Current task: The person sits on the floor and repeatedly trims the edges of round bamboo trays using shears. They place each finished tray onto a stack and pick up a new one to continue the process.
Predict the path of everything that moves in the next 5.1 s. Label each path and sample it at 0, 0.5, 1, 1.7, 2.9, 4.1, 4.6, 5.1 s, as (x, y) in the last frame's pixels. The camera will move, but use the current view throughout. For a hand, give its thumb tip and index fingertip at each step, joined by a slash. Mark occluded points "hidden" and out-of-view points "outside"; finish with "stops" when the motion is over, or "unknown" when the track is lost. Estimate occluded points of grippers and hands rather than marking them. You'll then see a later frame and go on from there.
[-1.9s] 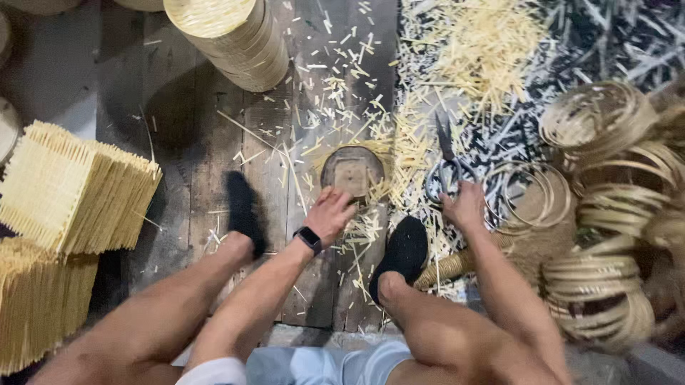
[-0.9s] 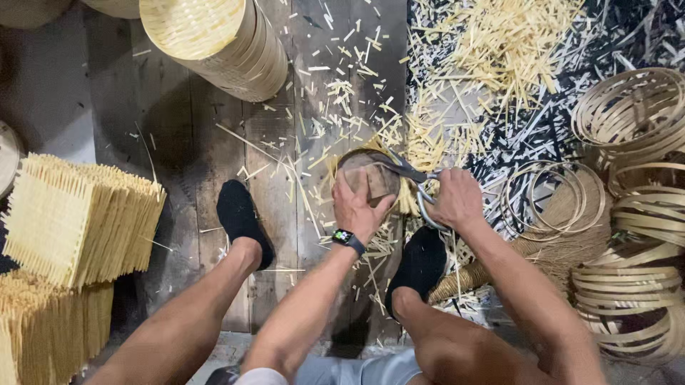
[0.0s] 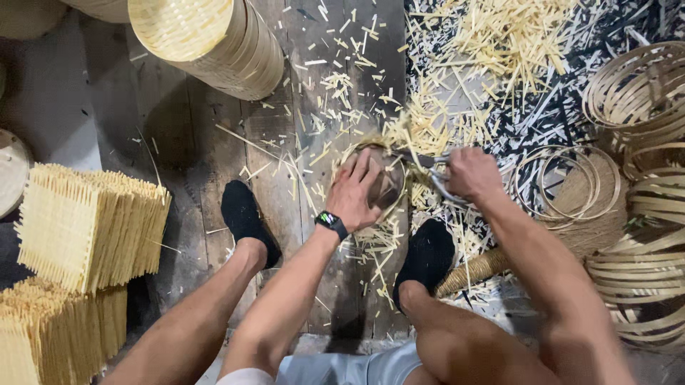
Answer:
large metal shears: (426, 163) (433, 164) (426, 160) (430, 166) (429, 169) (425, 174) (423, 176) (475, 155)
round wooden mold with block handle: (375, 176) (377, 175) (375, 178) (375, 172) (374, 181) (377, 189) (379, 195) (374, 199)
round woven bamboo tray: (375, 173) (375, 175) (372, 176) (373, 172) (374, 181) (377, 189) (379, 195) (374, 199)
left hand: (378, 208)/(377, 163) (389, 191)/(358, 154) (376, 201)/(376, 153) (394, 186)/(357, 153) (392, 205)/(371, 158) (390, 220)/(393, 178) (369, 224)/(398, 207) (357, 174)/(344, 158)
right hand: (449, 172)/(461, 168) (449, 172)/(462, 166) (435, 176)/(463, 163) (443, 176)/(463, 176) (437, 183)/(460, 180) (431, 191)/(459, 182) (432, 190)/(456, 173) (463, 179)/(500, 166)

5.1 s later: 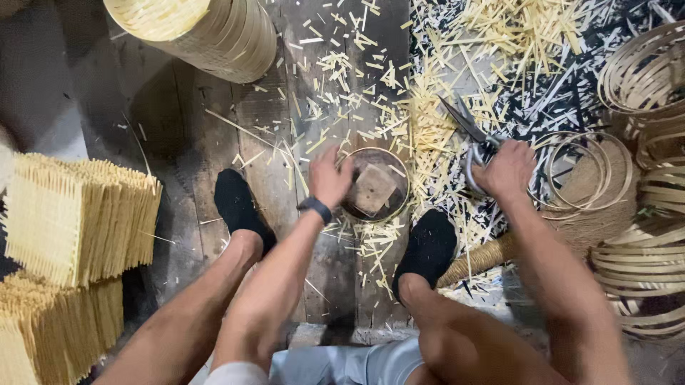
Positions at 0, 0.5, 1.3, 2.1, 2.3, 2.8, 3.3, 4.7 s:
round wooden mold with block handle: (374, 185) (389, 189) (389, 177) (400, 182) (408, 197) (440, 187) (427, 199) (385, 179)
round woven bamboo tray: (374, 185) (389, 189) (389, 181) (389, 170) (374, 175) (357, 158) (207, 2) (171, 1)
left hand: (355, 160)/(342, 144) (375, 160)/(370, 156) (358, 184)/(363, 185) (376, 178)/(373, 163) (346, 162)/(350, 160) (333, 193)/(335, 179) (203, 78)/(213, 58) (118, 236)/(79, 227)
right hand: (466, 162)/(505, 149) (414, 167)/(419, 169) (423, 188)/(421, 193) (388, 195)/(415, 166) (416, 192)/(413, 168) (472, 184)/(448, 162) (462, 193)/(443, 172) (450, 160)/(431, 162)

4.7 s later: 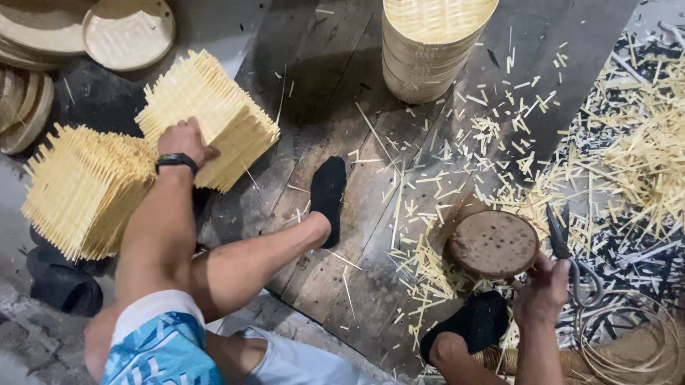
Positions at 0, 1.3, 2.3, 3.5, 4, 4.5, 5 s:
round wooden mold with block handle: (492, 245) (460, 220) hidden hidden hidden hidden hidden
small bundle of woven bamboo mats: (193, 105) (326, 141) (343, 154) stops
thin bamboo hoop: hidden hidden hidden (640, 329) (620, 379) (484, 375) (466, 241)
left hand: (218, 155)/(192, 129) (307, 154)/(295, 150) (434, 207)/(427, 197) (436, 193)/(418, 163) (618, 330)/(654, 323) (519, 235)/(509, 290) (460, 185)/(466, 202)
right hand: (552, 260)/(527, 252) (474, 243)/(472, 235) (501, 249)/(512, 239) (601, 306)/(607, 314) (650, 355)/(663, 335) (484, 288)/(498, 288) (615, 268)/(566, 256)

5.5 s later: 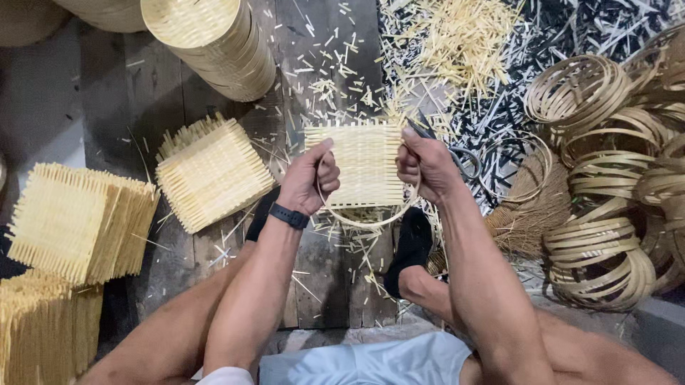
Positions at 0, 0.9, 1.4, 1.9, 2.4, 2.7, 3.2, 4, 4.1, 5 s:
single woven bamboo mat: (360, 166) (360, 166) (360, 166) (360, 166) (353, 166) (371, 155) (374, 156) (361, 167) stops
thin bamboo hoop: (367, 192) (354, 166) (357, 167) (355, 167) (352, 173) (367, 166) (367, 167) (362, 171) stops
left hand: (325, 143)/(321, 163) (322, 165)/(319, 160) (324, 164)/(319, 162) (321, 166)/(316, 163) (336, 150)/(332, 145) (358, 141)/(358, 138) (360, 141)/(359, 139) (357, 138)/(357, 140) (359, 136)/(358, 141) (360, 137)/(348, 140)
right hand: (407, 132)/(408, 157) (388, 159)/(391, 150) (389, 160)/(394, 155) (388, 159)/(393, 155) (360, 192)/(368, 154) (344, 211)/(346, 175) (345, 211)/(346, 178) (364, 149)/(363, 136) (367, 136)/(366, 132) (368, 126)/(370, 145)

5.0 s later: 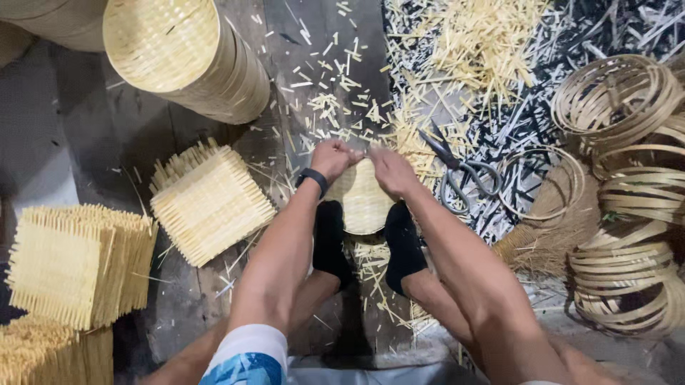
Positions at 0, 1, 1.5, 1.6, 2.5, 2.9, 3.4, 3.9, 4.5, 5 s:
large metal shears: (455, 164) (455, 164) (458, 170) (456, 175) (441, 212) (425, 199) (435, 190) (420, 184) (423, 185) (418, 188)
round wooden mold with block handle: hidden (330, 160) (362, 190) (361, 189) (360, 191) (364, 192) (368, 195) (364, 194) (366, 199) (365, 202)
single woven bamboo mat: (364, 195) (347, 159) (367, 189) (365, 186) (362, 189) (363, 189) (368, 192) (363, 191) (366, 197) (365, 199)
left hand: (364, 153)/(350, 155) (341, 183)/(343, 168) (364, 215)/(344, 173) (368, 213)/(354, 165) (375, 213)/(347, 171) (384, 212)/(342, 179) (375, 225)/(358, 172) (380, 214)/(343, 171) (365, 229)/(364, 172) (359, 226)/(375, 176)
right hand: (372, 142)/(376, 159) (514, 183)/(528, 185) (460, 204)/(480, 180) (458, 206)/(460, 199) (425, 221)/(436, 234) (432, 208)/(448, 209) (438, 198)/(458, 198) (428, 197)/(450, 188) (429, 195)/(448, 191) (422, 197)/(444, 185)

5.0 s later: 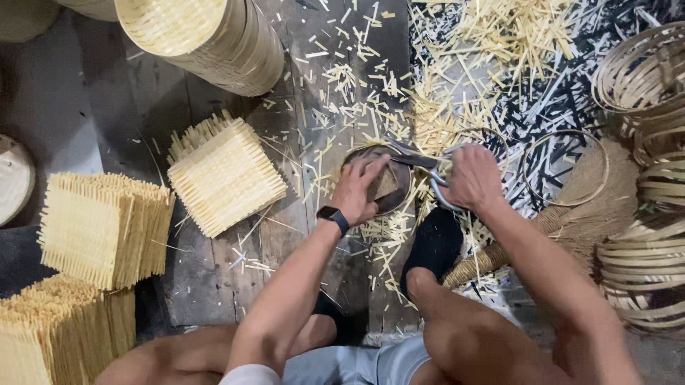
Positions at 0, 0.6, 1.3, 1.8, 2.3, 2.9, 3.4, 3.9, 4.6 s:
large metal shears: (430, 164) (439, 164) (430, 160) (445, 157) (492, 183) (483, 190) (483, 190) (483, 190) hidden
round wooden mold with block handle: (379, 180) (377, 176) (380, 175) (378, 175) (380, 176) (379, 178) (392, 184) (395, 180) (389, 182)
single woven bamboo mat: (379, 178) (377, 174) (380, 175) (378, 175) (380, 176) (379, 178) (393, 182) (395, 178) (389, 182)
left hand: (372, 204)/(390, 153) (385, 203)/(363, 151) (393, 198)/(361, 148) (378, 207)/(381, 152) (366, 157)/(356, 144) (365, 162)/(356, 146) (390, 151)/(389, 146) (400, 143)/(399, 139) (358, 181)/(349, 178)
right hand: (439, 179)/(463, 167) (449, 176)/(465, 173) (439, 172)/(461, 173) (457, 174)/(474, 178) (469, 203)/(486, 207) (505, 187)/(499, 181) (514, 180)/(506, 180) (428, 169)/(431, 172) (420, 183)/(420, 185)

